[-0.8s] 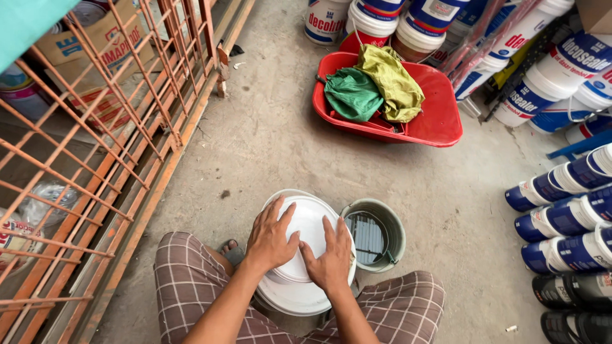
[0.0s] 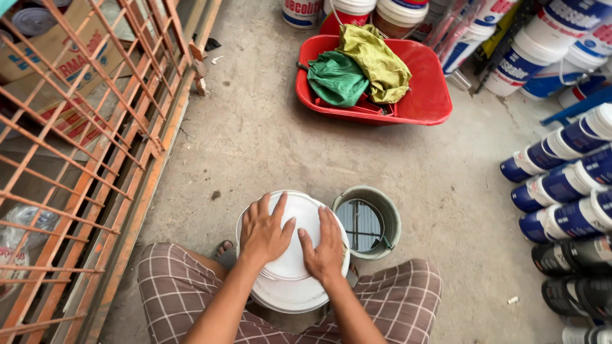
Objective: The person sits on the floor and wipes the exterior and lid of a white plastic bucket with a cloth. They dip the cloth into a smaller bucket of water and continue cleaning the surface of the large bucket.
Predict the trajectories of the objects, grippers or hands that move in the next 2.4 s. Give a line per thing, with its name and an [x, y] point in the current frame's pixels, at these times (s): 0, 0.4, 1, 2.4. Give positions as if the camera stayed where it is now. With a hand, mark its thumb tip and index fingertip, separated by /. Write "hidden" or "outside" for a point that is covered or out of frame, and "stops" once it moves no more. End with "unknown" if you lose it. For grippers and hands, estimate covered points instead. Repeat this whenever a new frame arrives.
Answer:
left hand: [293, 220]/[284, 193] [289, 213]/[280, 189] [291, 224]/[269, 198] [285, 213]/[277, 214]
right hand: [303, 232]/[322, 209] [309, 234]/[322, 216] [307, 218]/[317, 193] [316, 210]/[325, 210]

